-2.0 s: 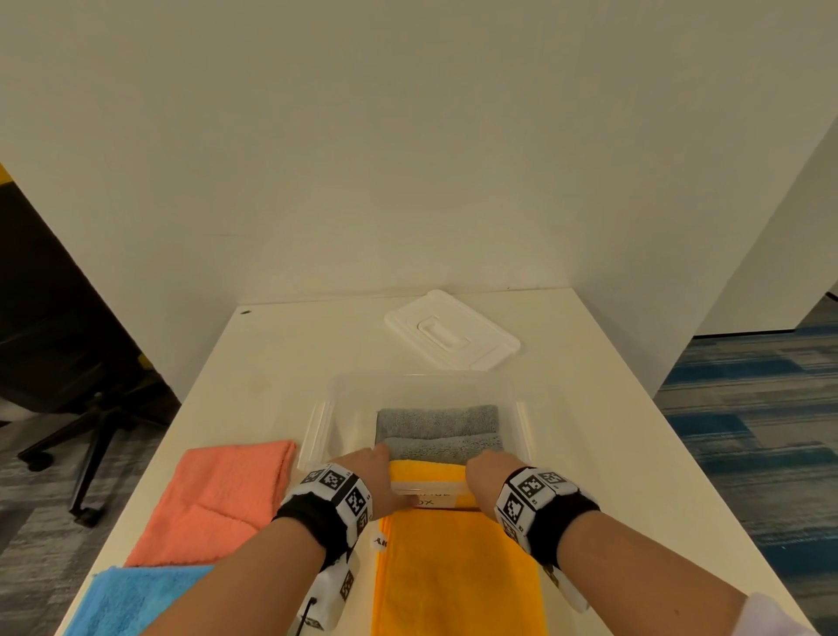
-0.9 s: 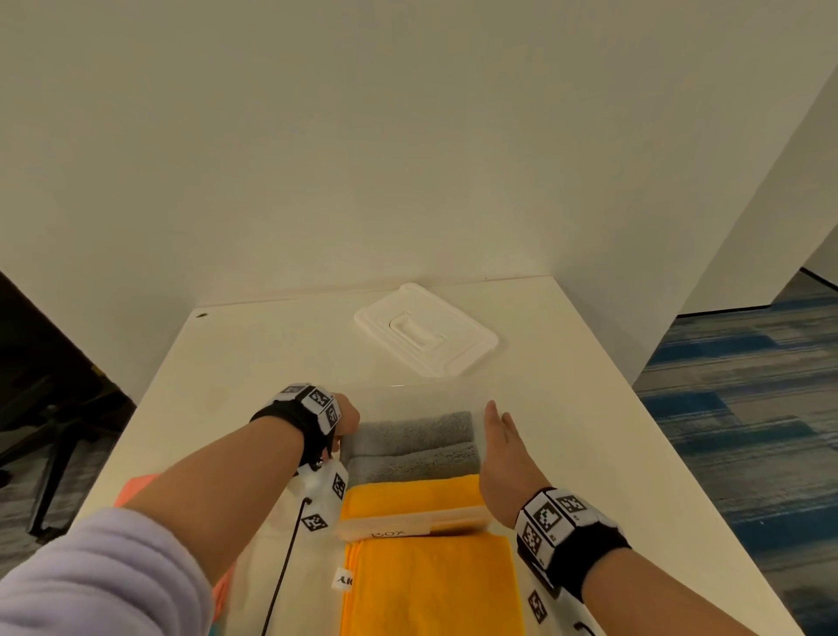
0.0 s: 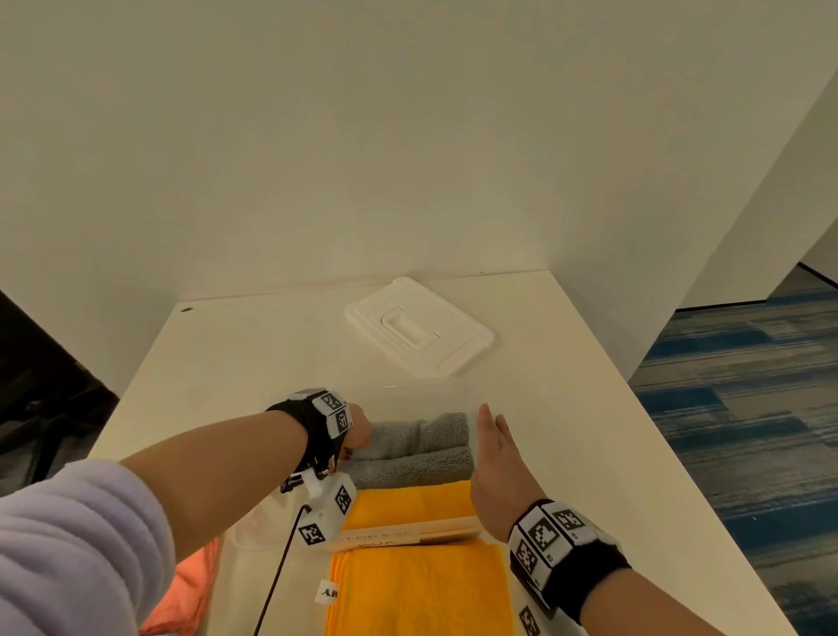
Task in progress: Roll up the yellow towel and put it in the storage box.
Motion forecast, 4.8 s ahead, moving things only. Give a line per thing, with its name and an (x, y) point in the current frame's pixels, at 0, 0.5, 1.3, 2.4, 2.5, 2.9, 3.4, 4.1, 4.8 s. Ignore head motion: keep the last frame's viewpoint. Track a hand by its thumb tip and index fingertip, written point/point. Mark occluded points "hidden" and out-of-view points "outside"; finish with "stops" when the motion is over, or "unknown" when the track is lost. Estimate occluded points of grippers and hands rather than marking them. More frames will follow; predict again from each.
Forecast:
right hand: (488, 468)/(486, 401) (487, 467)/(487, 401) (475, 453)/(487, 404) outside/(442, 626) outside outside outside outside outside

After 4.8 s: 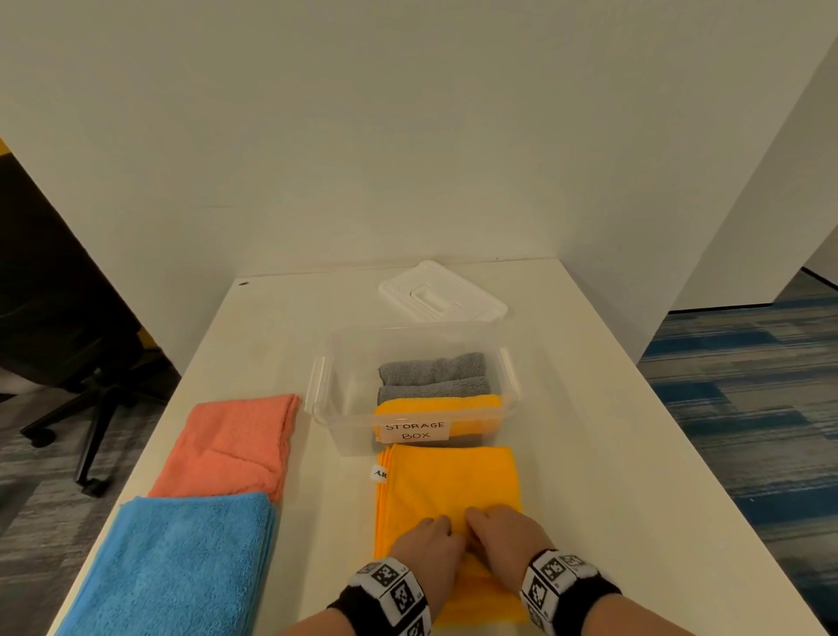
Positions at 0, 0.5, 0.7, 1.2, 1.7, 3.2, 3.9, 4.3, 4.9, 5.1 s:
yellow towel with white tag: (449, 509) (449, 505) (450, 504) (448, 503) (447, 500) (439, 494) (449, 494) (448, 493) stops
left hand: (446, 553)/(452, 546) (447, 551)/(444, 552) (437, 560)/(452, 537) (443, 531)/(443, 524) (449, 523)/(428, 524) (444, 532)/(448, 526) (443, 533)/(450, 515) (430, 536)/(445, 514) (434, 516)/(438, 498) (430, 502)/(434, 494)
right hand: (470, 529)/(472, 533) (471, 554)/(450, 539) (473, 546)/(456, 542) (471, 533)/(464, 530) (472, 522)/(466, 528) (465, 527)/(454, 520) (469, 561)/(460, 539) (479, 552)/(470, 552) (475, 506)/(467, 500) (473, 498)/(467, 500)

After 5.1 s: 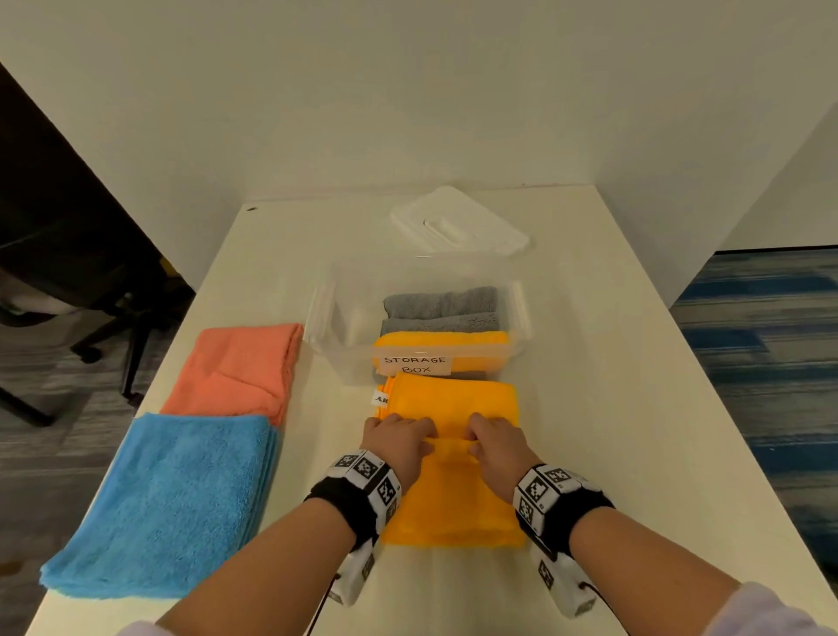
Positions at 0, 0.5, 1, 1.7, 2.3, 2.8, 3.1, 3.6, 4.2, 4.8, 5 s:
yellow towel with white tag: (449, 421) (445, 426) (444, 454) (448, 443) (448, 435) (446, 430) (450, 428) (451, 420) (449, 422) (449, 459) (449, 470)
left hand: (427, 434)/(433, 427) (436, 434)/(435, 434) (439, 459)/(435, 460) (453, 467)/(456, 455) (450, 472)/(457, 443) (446, 446)/(448, 438) (449, 450)/(447, 433) (436, 428)/(450, 417) (440, 444)/(446, 421) (435, 486)/(442, 484) (437, 506)/(441, 497)
right hand: (471, 433)/(465, 435) (475, 452)/(471, 449) (476, 484)/(462, 465) (472, 450)/(466, 461) (472, 462)/(456, 454) (461, 478)/(453, 455) (468, 461)/(459, 452) (466, 433)/(452, 425) (459, 424)/(458, 420) (478, 542)/(465, 502) (468, 499)/(456, 474)

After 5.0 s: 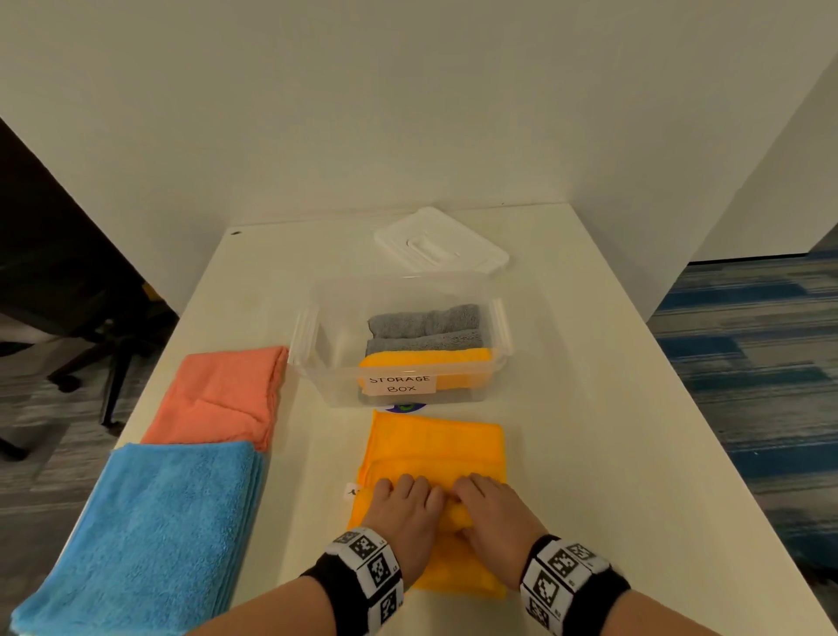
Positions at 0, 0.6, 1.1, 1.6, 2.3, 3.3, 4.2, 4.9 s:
yellow towel with white tag: (436, 489) (436, 483) (436, 468) (437, 471) (437, 444) (440, 433) (429, 311) (428, 346)
left hand: (426, 526)/(429, 518) (436, 498)/(434, 487) (414, 522)/(428, 519) (419, 477)/(438, 466) (421, 462)/(429, 444) (420, 451)/(422, 446) (404, 318)/(417, 292) (391, 343)/(407, 332)
right hand: (456, 518)/(444, 492) (459, 496)/(461, 516) (463, 471)/(456, 471) (462, 501)/(449, 504) (463, 440)/(445, 442) (465, 455)/(452, 430) (441, 329)/(429, 288) (474, 362)/(460, 347)

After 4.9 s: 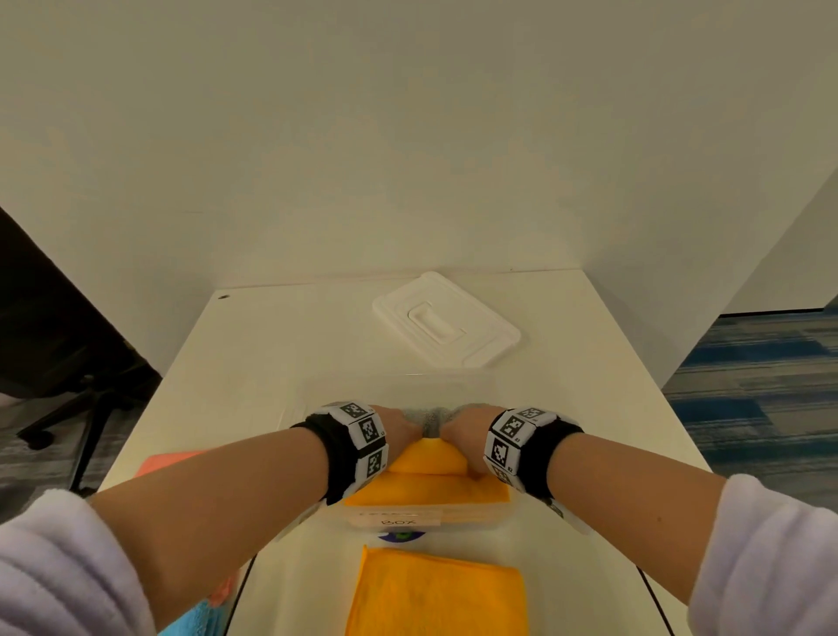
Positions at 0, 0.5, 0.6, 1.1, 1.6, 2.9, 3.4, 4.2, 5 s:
yellow towel with white tag: (429, 458) (448, 464) (460, 467) (469, 476) (449, 467) (437, 464) stops
yellow towel: (439, 599) (439, 599) (439, 599) (439, 599) (439, 599) (439, 599) (439, 599) (434, 628) (436, 591)
left hand: (386, 458)/(405, 439) (397, 476)/(422, 445) (417, 476)/(466, 440) (444, 495)/(471, 472) (422, 478)/(447, 435) (430, 551)/(409, 471) (413, 512)/(396, 459) outside outside
right hand: (485, 478)/(467, 456) (506, 428)/(497, 405) (518, 433)/(504, 405) (526, 446)/(506, 398) (525, 441)/(506, 400) (517, 423)/(520, 390) (525, 452)/(520, 401) outside outside

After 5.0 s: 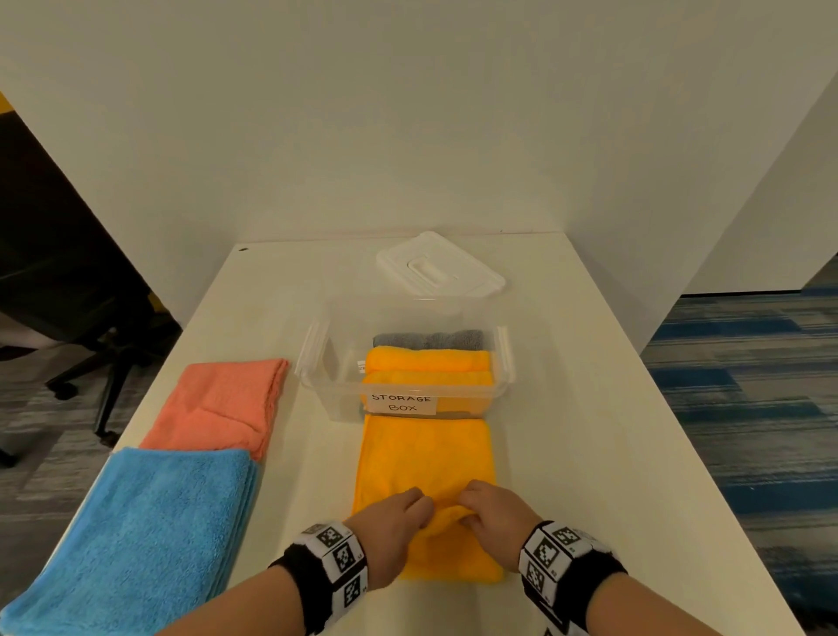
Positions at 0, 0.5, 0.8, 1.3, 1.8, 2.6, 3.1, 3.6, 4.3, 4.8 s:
yellow towel: (427, 485) (425, 480) (425, 487) (425, 492) (423, 486) (426, 478) (429, 475) (427, 467) stops
left hand: (406, 538)/(427, 521) (409, 526)/(407, 514) (411, 516)/(395, 534) (412, 513)/(399, 495) (427, 536)/(436, 505) (431, 499)/(425, 490) (424, 484)/(425, 481) (420, 494)/(427, 483) (419, 473)/(430, 467) (425, 475)/(431, 465)
right hand: (457, 507)/(455, 509) (448, 495)/(453, 491) (448, 500)/(454, 506) (445, 507)/(469, 497) (447, 504)/(465, 494) (446, 493)/(438, 496) (449, 483)/(443, 483) (449, 472)/(446, 480) (453, 470)/(443, 477) (448, 461)/(443, 460)

